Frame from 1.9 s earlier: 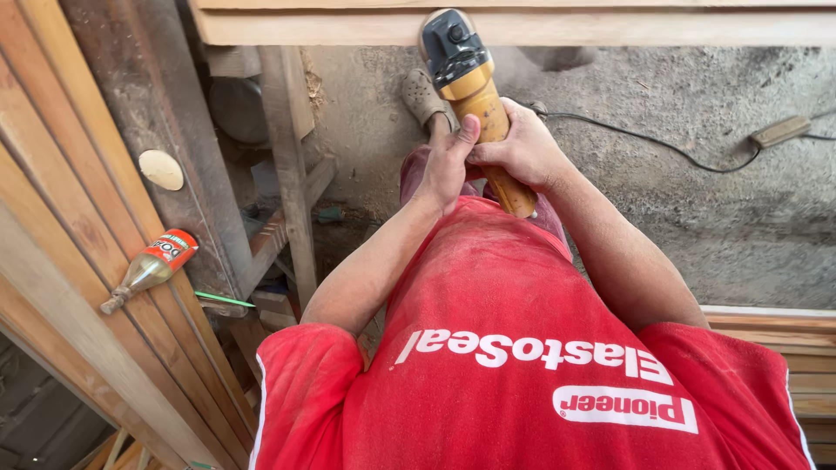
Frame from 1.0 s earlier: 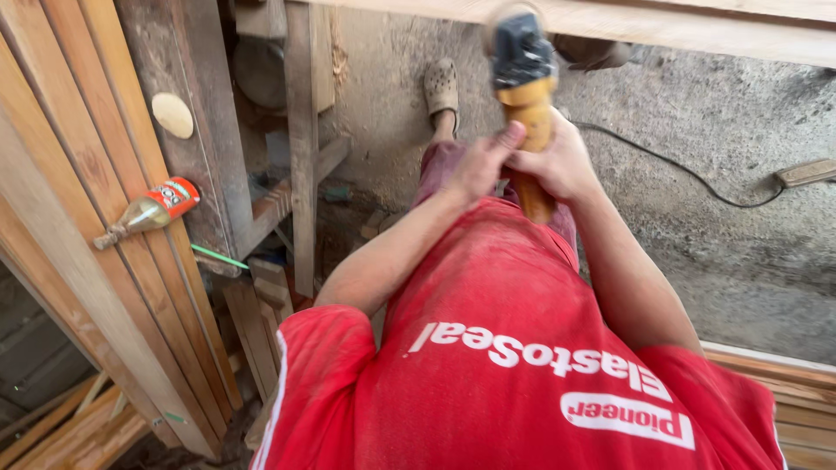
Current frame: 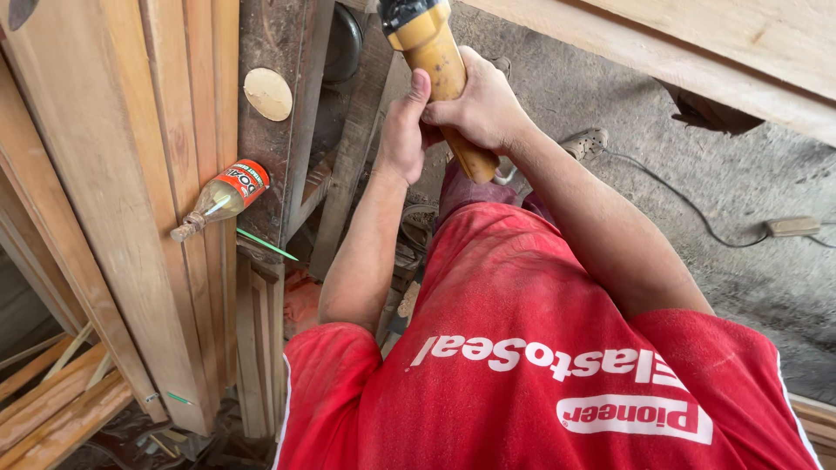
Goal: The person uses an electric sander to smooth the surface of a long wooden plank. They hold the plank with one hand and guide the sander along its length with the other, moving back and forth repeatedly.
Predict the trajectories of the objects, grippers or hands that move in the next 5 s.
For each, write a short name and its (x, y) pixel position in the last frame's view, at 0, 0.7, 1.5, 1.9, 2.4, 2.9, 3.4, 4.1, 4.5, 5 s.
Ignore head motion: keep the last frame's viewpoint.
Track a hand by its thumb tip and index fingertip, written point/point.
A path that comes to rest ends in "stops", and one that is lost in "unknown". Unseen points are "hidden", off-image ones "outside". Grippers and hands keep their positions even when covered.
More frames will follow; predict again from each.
yellow and black electric sander: (435, 63) (676, 156) (752, 208) (754, 204) outside (784, 227) (762, 218) (815, 235) outside (794, 227)
left hand: (414, 77)/(456, 85) (663, 167)/(652, 183) (707, 43)/outside (655, 34)/outside (650, 36)/outside (663, 36)/outside (670, 34)/outside (668, 32)/outside (665, 35)/outside (656, 36)/outside
right hand: (427, 113)/(442, 72) (655, 199)/(670, 165) (722, 235)/(734, 208) (727, 239)/(736, 209) (819, 262)/(816, 243) (757, 246)/(765, 226) (738, 244)/(747, 221) (789, 256)/(793, 231) outside (769, 259)/(782, 230)

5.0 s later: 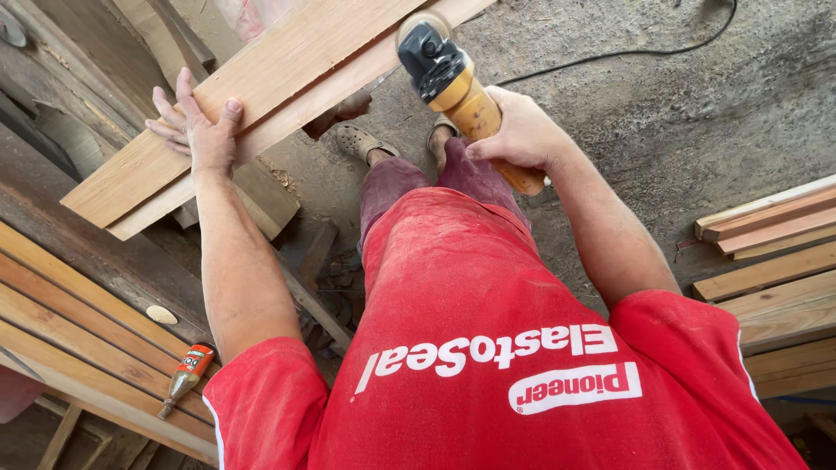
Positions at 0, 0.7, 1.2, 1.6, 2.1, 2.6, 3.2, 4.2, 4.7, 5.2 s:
yellow and black electric sander: (468, 104) (509, 52) (269, 212) (202, 262) (188, 263) (190, 255) (280, 171) (192, 256) (193, 255) (236, 224)
right hand: (474, 152)/(474, 110) (502, 106)/(499, 74) (278, 253)/(267, 226) (212, 297)/(203, 275) (196, 299)/(189, 270) (204, 289)/(198, 261) (287, 211)/(279, 181) (209, 285)/(202, 261) (210, 287)/(202, 265) (240, 262)/(234, 234)

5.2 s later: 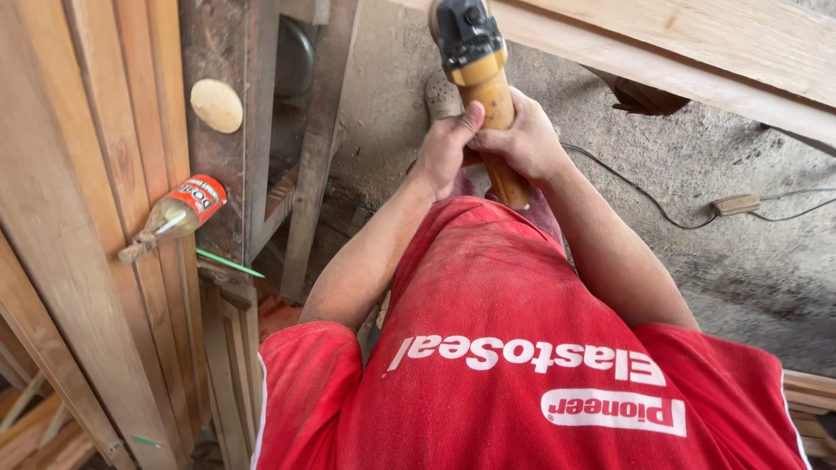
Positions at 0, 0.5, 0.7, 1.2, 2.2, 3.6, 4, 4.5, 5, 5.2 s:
yellow and black electric sander: (485, 94) (612, 124) (662, 133) (640, 130) (717, 168) (741, 205) (733, 198) (711, 200) (780, 213) (833, 232)
left hand: (473, 104)/(497, 118) (599, 134)/(603, 150) (652, 139)/(647, 160) (630, 140)/(618, 152) (663, 84)/(669, 41) (573, 71)/outside (564, 73)/outside (556, 73)/outside (559, 74)/outside (558, 72)/outside
right hand: (470, 135)/(474, 101) (595, 159)/(602, 128) (642, 163)/(650, 137) (629, 162)/(630, 136) (689, 198)/(698, 170) (721, 227)/(725, 202) (715, 225)/(719, 198) (693, 231)/(696, 203) (758, 237)/(759, 213) (810, 245)/(810, 224)

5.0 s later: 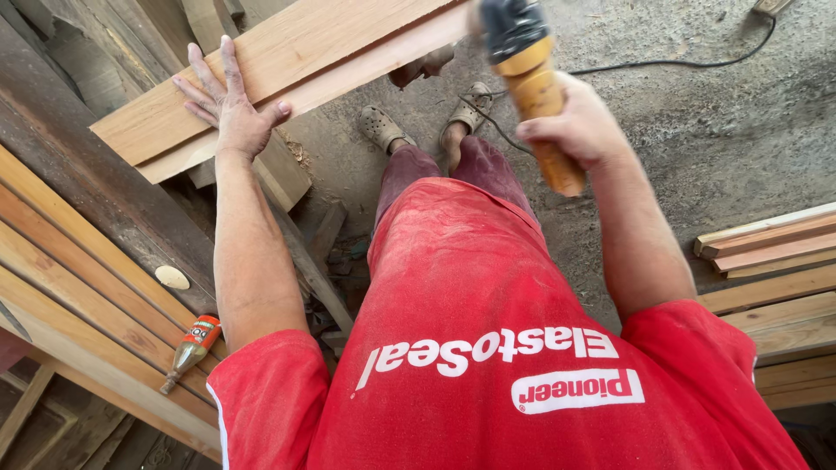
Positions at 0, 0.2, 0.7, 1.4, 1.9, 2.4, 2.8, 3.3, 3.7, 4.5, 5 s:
yellow and black electric sander: (533, 84) (616, 50) (520, 97) (432, 120) (272, 212) (234, 240) (216, 247) (240, 225) (296, 174) (271, 200) (193, 244)
left hand: (295, 118)/(225, 44) (294, 117)/(224, 43) (290, 117)/(217, 47) (283, 118)/(228, 115) (270, 230)/(309, 202) (226, 256)/(270, 228) (209, 268)/(259, 231) (239, 241)/(282, 214) (298, 186)/(344, 173) (265, 217)/(311, 194) (189, 259)/(240, 231)
right hand: (521, 130)/(524, 95) (591, 91)/(598, 56) (512, 142)/(515, 102) (435, 166)/(434, 138) (284, 247)/(276, 220) (247, 272)/(240, 246) (222, 280)/(217, 256) (248, 261)/(243, 235) (300, 215)/(295, 189) (283, 234)/(280, 213) (200, 277)/(197, 252)

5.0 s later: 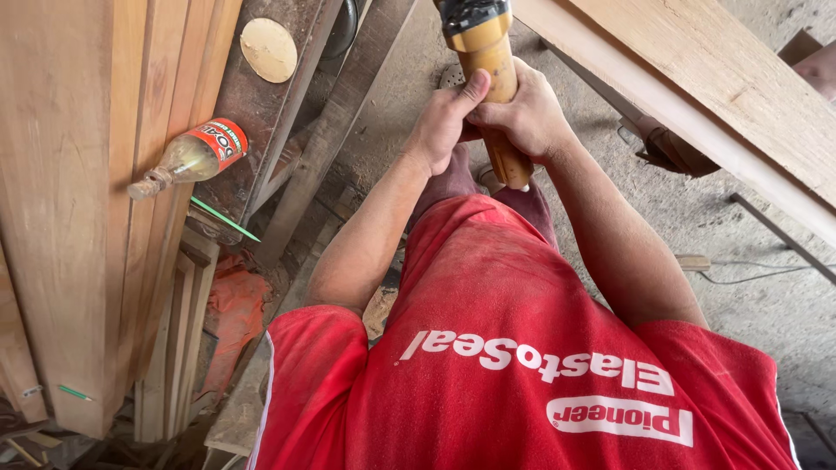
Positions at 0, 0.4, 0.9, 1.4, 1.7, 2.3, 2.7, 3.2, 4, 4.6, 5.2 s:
yellow and black electric sander: (487, 65) (587, 124) (689, 174) (664, 161) (633, 151) (648, 178) (760, 240) (707, 227) (738, 256) (721, 247) (796, 295)
left hand: (477, 78)/(498, 100) (581, 132)/(587, 148) (692, 182)/(674, 195) (665, 171)/(646, 176) (633, 162)/(620, 167) (649, 189)/(627, 198) (650, 89)/(649, 28) (625, 54)/outside (614, 53)/outside (603, 50)/outside (591, 47)/outside
right hand: (472, 110)/(482, 77) (564, 160)/(573, 132) (664, 201)/(674, 180) (639, 191)/(647, 161) (616, 186)/(623, 158) (634, 212)/(644, 181) (737, 246)/(732, 234) (689, 245)/(695, 223) (718, 271)/(722, 253) (701, 267)/(709, 245) (780, 297)/(776, 286)

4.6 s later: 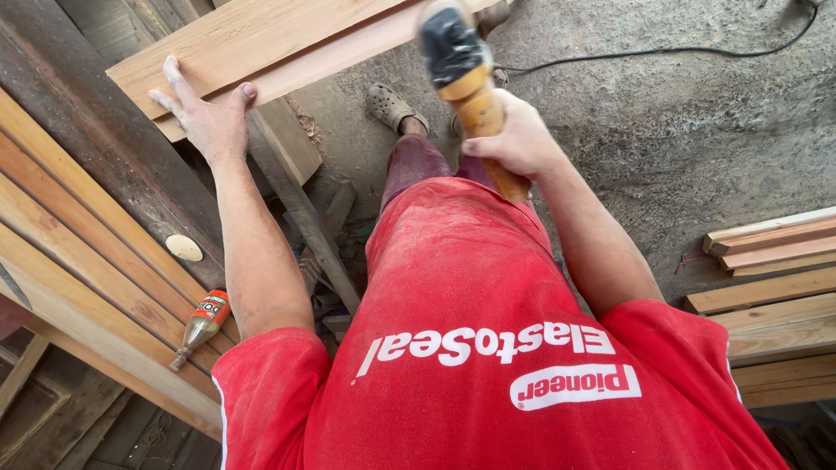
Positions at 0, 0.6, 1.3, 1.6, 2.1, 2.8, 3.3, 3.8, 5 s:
yellow and black electric sander: (477, 104) (657, 29) (602, 55) (704, 16) (366, 116) (389, 82) (312, 129) (326, 128) (223, 177)
left hand: (251, 93)/(162, 62) (245, 101)/(159, 73) (249, 102)/(166, 72) (246, 100)/(158, 66) (330, 146)/(319, 132) (386, 104)/(422, 99) (307, 148)/(351, 132) (325, 144)/(361, 131) (222, 198)/(266, 173)
right hand: (468, 146)/(473, 110) (623, 63)/(634, 40) (575, 96)/(587, 63) (661, 52)/(664, 30) (372, 160)/(367, 131) (389, 125)/(389, 99) (318, 164)/(317, 133) (320, 169)/(317, 142) (229, 218)/(226, 187)

